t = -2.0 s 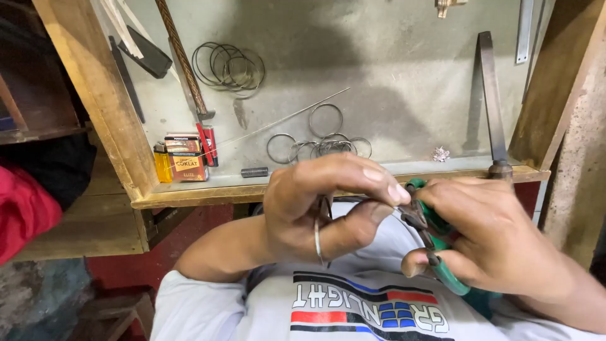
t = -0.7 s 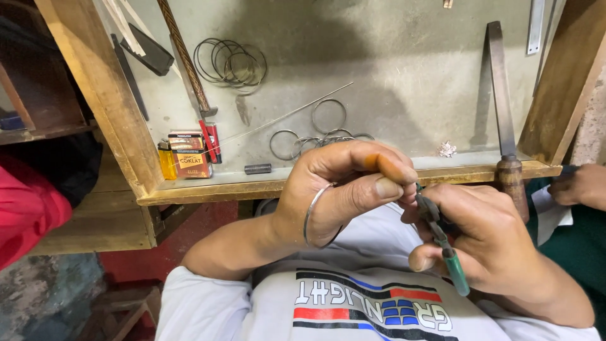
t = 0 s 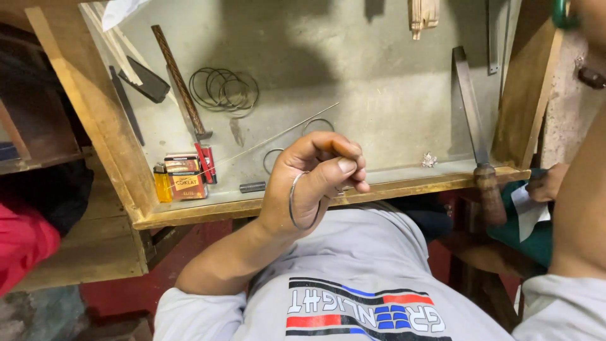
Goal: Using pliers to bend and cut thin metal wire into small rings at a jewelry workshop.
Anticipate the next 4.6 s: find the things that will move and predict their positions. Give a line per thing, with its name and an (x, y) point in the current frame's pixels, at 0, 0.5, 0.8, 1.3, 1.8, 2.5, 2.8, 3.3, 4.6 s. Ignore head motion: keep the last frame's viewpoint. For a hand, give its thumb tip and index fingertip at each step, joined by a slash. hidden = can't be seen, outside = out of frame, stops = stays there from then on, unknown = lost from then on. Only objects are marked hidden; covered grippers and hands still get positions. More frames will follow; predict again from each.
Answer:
green-handled wire cutters: (502, 88) outside stops
silver wire bangle: (304, 201) (311, 205) (331, 206) (353, 197) (379, 189) (385, 156) (413, 139) (399, 157) (420, 185)
left hand: (350, 168)/(353, 156) (353, 159)/(343, 130) (378, 162)/(367, 119) (403, 146)/(388, 104) (415, 139)/(397, 105) (403, 95)/(384, 44) (389, 120)/(405, 82) (410, 138)/(417, 114) (417, 150)/(419, 138)

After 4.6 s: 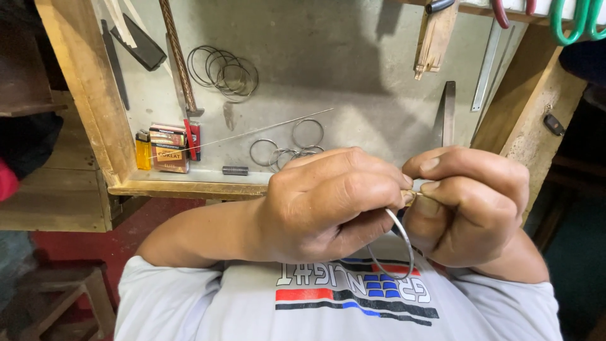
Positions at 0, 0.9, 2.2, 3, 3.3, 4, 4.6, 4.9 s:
silver wire bangle: (391, 242) (404, 247) (393, 258) (400, 256) (398, 254) (402, 251) (390, 212) (349, 224)
left hand: (395, 213)/(399, 199) (394, 223)/(387, 218) (383, 220)/(381, 216) (384, 224)/(380, 220) (389, 212)/(381, 210) (382, 211)/(380, 215) (380, 196)/(406, 183) (401, 189)/(401, 173)
right hand: (433, 197)/(442, 189) (424, 185)/(427, 187) (422, 213)/(429, 190) (419, 204)/(429, 193) (424, 194)/(429, 193) (417, 208)/(421, 189) (434, 184)/(423, 182) (434, 181)/(425, 174)

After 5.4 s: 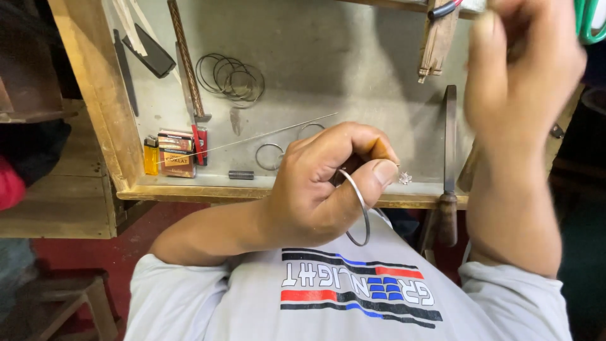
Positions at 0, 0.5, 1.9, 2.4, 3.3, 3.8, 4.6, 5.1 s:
silver wire bangle: (354, 207) (341, 222) (355, 214) (357, 218) (378, 215) (382, 223) (384, 223) (376, 220)
red pliers with black handle tips: (445, 9) hidden (442, 183) (438, 182) (449, 177) (446, 179) (461, 177) (525, 46)
left hand: (384, 168)/(387, 169) (379, 181)/(389, 176) (383, 173)/(388, 166) (386, 177)/(391, 171) (397, 201)/(402, 188) (394, 209)/(399, 193) (402, 201)/(404, 199) (390, 193)/(395, 194)

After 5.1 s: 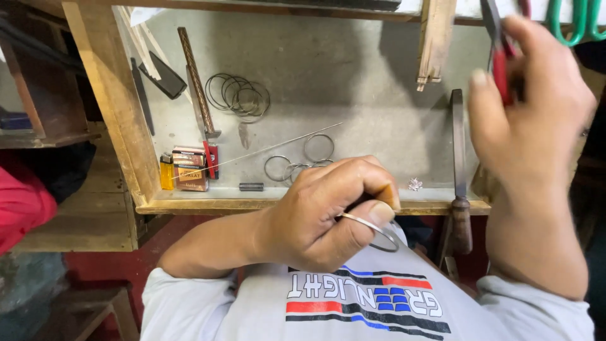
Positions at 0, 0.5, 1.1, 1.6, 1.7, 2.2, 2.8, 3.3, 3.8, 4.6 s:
silver wire bangle: (369, 232) (347, 206) (360, 216) (362, 228) (361, 233) (370, 242) (377, 240) (373, 218) (390, 209) (392, 228)
red pliers with black handle tips: (500, 62) (438, 30) stops
maroon-handled round-nose pliers: (521, 9) outside (567, 22) (447, 202) (445, 207) (437, 221) (439, 220) (439, 221) (450, 225) (413, 225)
left hand: (381, 206)/(388, 206) (361, 177)/(368, 183) (374, 191)/(379, 190) (369, 220)/(375, 198) (366, 241)/(377, 201) (369, 227)/(379, 208) (371, 217)/(379, 210) (380, 220)/(384, 194) (366, 208)/(375, 198) (369, 216)/(380, 207)
right hand: (481, 79)/(501, 26) outside outside/(562, 1) (434, 188)/(428, 174) (441, 197)/(427, 178) (431, 226)/(413, 203) (435, 225)/(417, 201) (406, 242)/(400, 197) (418, 224)/(415, 220) (431, 236)/(396, 206)

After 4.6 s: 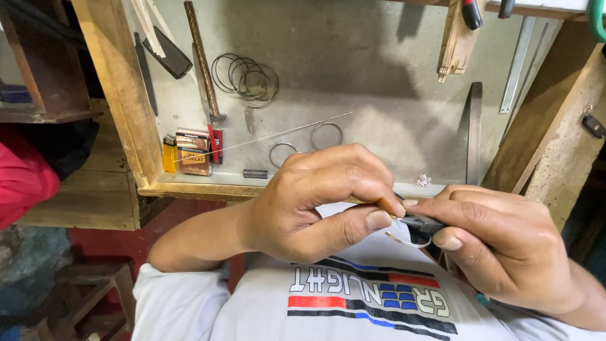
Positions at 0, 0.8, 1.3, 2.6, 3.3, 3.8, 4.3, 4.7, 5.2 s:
silver wire bangle: (407, 230) (408, 230) (388, 229) (374, 189) (374, 147) (346, 146) (309, 175) (309, 182) (316, 173)
maroon-handled round-nose pliers: (431, 227) (431, 228) (430, 227) (436, 220) (424, 213) (409, 217) (453, 208) (459, 213) (453, 213)
left hand: (385, 217)/(398, 208) (388, 219)/(401, 211) (378, 223)/(390, 205) (391, 207)/(369, 185) (388, 198)/(406, 171) (392, 206)/(400, 198) (394, 217)/(391, 200) (397, 217)/(391, 203) (394, 224)/(396, 202)
right hand: (449, 240)/(410, 205) (449, 240)/(414, 205) (443, 234)/(412, 214) (438, 240)/(409, 241) (427, 229)/(401, 234) (408, 230)/(389, 233) (458, 188)/(447, 179) (458, 193)/(453, 183) (458, 194)/(441, 183)

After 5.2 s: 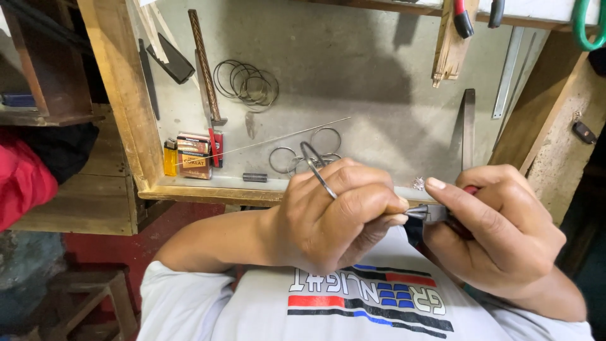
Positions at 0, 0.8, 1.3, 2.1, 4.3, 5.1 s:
green-handled wire cutters: (590, 22) (590, 22) (590, 22) (590, 22) (603, 74) (459, 221)
silver wire bangle: (319, 171) (331, 168) (336, 166) (343, 166) (340, 145) (314, 194)
maroon-handled round-nose pliers: (450, 212) (455, 214) (456, 217) (461, 219) (544, 20) (544, 20)
left hand: (394, 219)/(395, 199) (396, 221)/(401, 199) (400, 221)/(407, 204) (404, 225)/(409, 207) (397, 195)/(403, 187) (391, 229)/(390, 213)
right hand: (455, 194)/(438, 183) (441, 198)/(438, 184) (434, 206)/(442, 185) (443, 205)/(441, 191) outside/(587, 72) (430, 235)/(471, 187)

